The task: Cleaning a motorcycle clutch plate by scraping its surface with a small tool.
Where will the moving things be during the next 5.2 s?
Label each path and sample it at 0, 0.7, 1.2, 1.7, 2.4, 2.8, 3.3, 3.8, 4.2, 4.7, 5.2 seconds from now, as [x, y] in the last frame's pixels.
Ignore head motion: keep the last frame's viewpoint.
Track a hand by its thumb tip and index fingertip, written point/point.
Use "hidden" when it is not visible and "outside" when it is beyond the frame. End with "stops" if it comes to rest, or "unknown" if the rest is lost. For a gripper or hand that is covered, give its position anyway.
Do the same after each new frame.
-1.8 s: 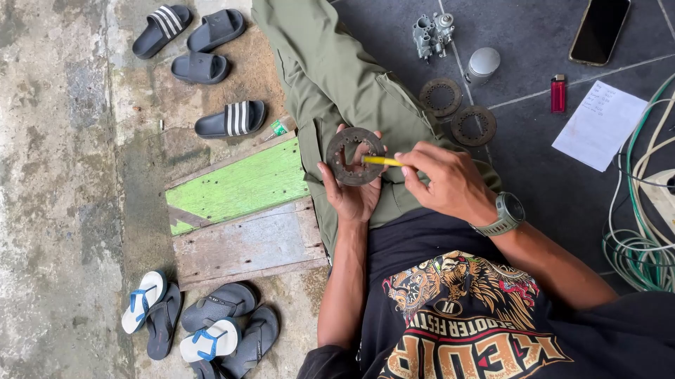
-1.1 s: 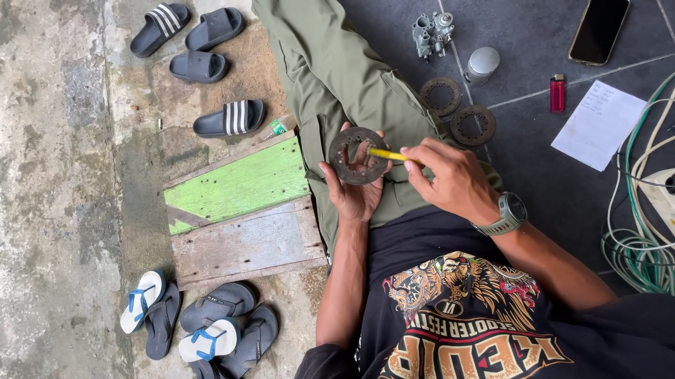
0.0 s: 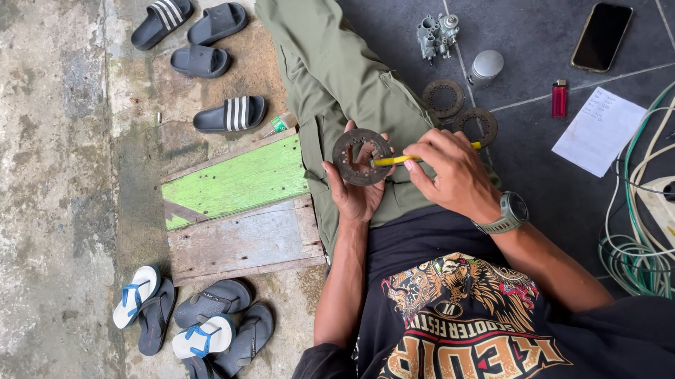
small yellow-handled tool: [419, 156] [420, 160] [422, 160] [421, 161] [417, 164] [413, 167] [418, 164] [419, 161] [420, 162] [420, 163] [413, 169]
left hand: [320, 166]/[350, 125] [326, 167]/[355, 126] [326, 169]/[355, 127] [327, 169]/[355, 127] [332, 169]/[357, 127] [335, 168]/[358, 126] [333, 170]/[355, 127] [329, 171]/[355, 126] [332, 172]/[356, 126] [336, 173]/[358, 127] [347, 177]/[358, 128]
right hand: [408, 162]/[404, 156] [404, 166]/[402, 162] [405, 166]/[406, 163] [404, 169]/[404, 165] [400, 171]/[398, 169] [396, 174]/[395, 173] [401, 170]/[400, 169] [403, 167]/[400, 164] [403, 169]/[399, 166] [404, 168]/[400, 165] [400, 176]/[395, 173]

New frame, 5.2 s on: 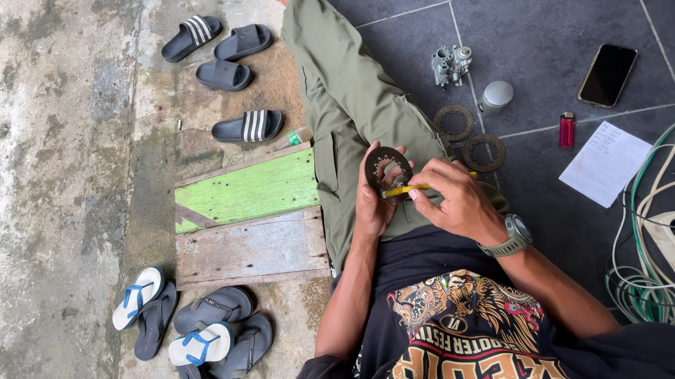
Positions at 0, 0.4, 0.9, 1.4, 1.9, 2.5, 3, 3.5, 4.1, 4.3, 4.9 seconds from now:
dark brown toothed clutch plate: [388, 174] [388, 173] [389, 174] [389, 174] [390, 175] [392, 177] [394, 178] [398, 181] stops
left hand: [362, 189]/[374, 144] [362, 188]/[373, 143] [364, 188]/[375, 143] [360, 188]/[377, 145] [359, 193]/[379, 145] [359, 197]/[387, 146] [361, 199]/[386, 147] [368, 202]/[392, 148] [364, 202]/[390, 147] [370, 205]/[395, 148] [365, 203]/[392, 149]

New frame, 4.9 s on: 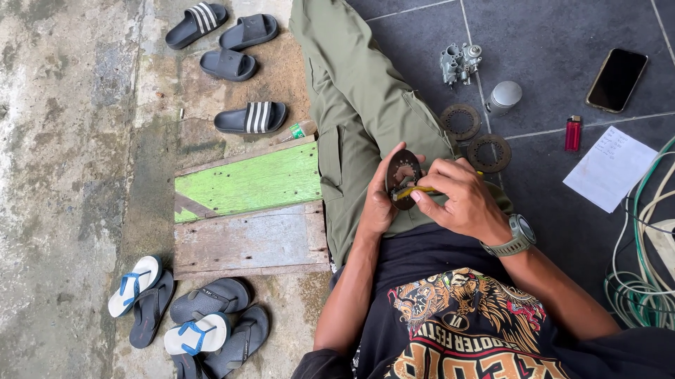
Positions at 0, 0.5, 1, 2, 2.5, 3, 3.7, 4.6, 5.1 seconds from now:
left hand: [371, 198]/[399, 145] [373, 200]/[399, 144] [378, 203]/[405, 145] [393, 214]/[412, 149] [391, 212]/[412, 149] [391, 212]/[414, 149] [381, 206]/[407, 146] [386, 206]/[408, 147] [391, 208]/[410, 148]

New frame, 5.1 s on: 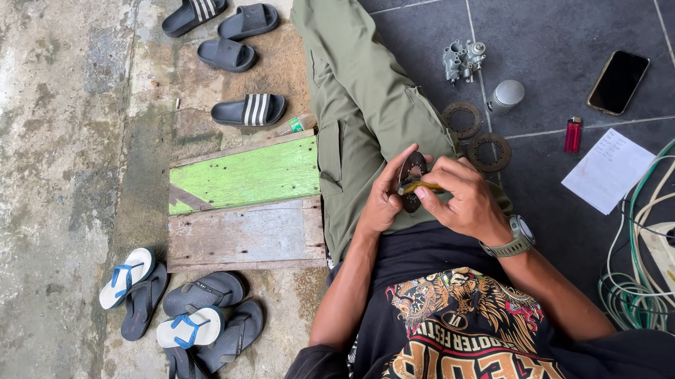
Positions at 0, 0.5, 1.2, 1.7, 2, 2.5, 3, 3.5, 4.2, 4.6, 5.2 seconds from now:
left hand: [393, 205]/[414, 145] [394, 206]/[414, 146] [409, 214]/[420, 150] [400, 211]/[420, 148] [401, 211]/[422, 149] [407, 212]/[422, 150] [408, 213]/[419, 149] [402, 209]/[417, 146] [414, 211]/[421, 150] [407, 205]/[414, 146] [417, 208]/[424, 144]

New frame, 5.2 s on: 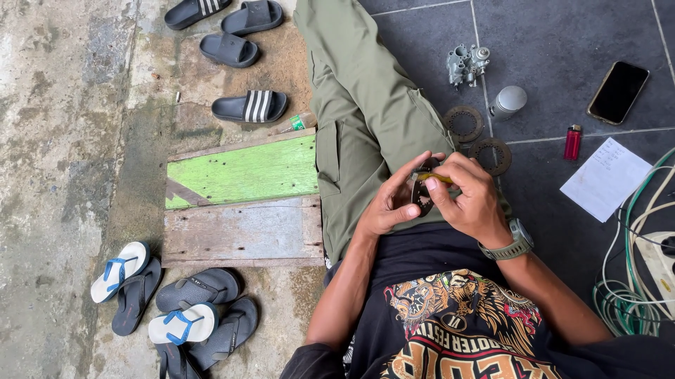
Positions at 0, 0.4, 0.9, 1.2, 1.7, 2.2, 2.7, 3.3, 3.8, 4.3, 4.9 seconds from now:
left hand: [421, 208]/[429, 145] [423, 210]/[428, 148] [418, 204]/[428, 147] [415, 204]/[422, 146] [418, 205]/[422, 143] [420, 210]/[427, 151] [425, 208]/[427, 145] [411, 199]/[429, 158] [404, 191]/[424, 156] stops
right hand: [429, 177]/[427, 181] [426, 180]/[426, 181] [422, 182]/[421, 181] [419, 187]/[420, 188] [422, 184]/[420, 184] [428, 177]/[426, 179] [430, 176]/[428, 178] [430, 172]/[431, 175] [420, 180]/[423, 184] [416, 181]/[417, 183] [424, 173]/[425, 175]

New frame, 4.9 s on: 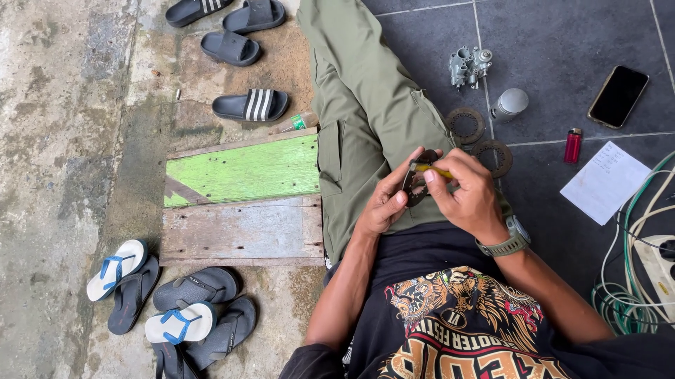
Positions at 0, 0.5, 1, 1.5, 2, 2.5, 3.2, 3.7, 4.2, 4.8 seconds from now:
dark brown toothed clutch plate: [420, 178] [420, 178] [421, 179] [422, 181] [419, 179] [413, 175] [398, 167] [394, 165] [396, 164] [410, 168]
small yellow-handled tool: [444, 173] [451, 170] [454, 169] [456, 171] [457, 170] [456, 170] [449, 173] [442, 180] [432, 188] [434, 187]
left hand: [406, 192]/[423, 144] [408, 196]/[423, 147] [408, 197]/[425, 147] [409, 199]/[428, 151] [397, 197]/[423, 146] [385, 191]/[414, 141] [368, 185]/[393, 138] [368, 185]/[383, 134] [374, 187]/[382, 134] [396, 201]/[399, 137]
right hand: [427, 172]/[428, 174] [434, 167]/[434, 169] [435, 169]/[445, 161] [440, 169]/[450, 164] [441, 168]/[452, 164] [441, 167]/[452, 166] [432, 171]/[445, 170] [425, 179]/[437, 177] [416, 189]/[428, 187] [419, 189]/[427, 183]

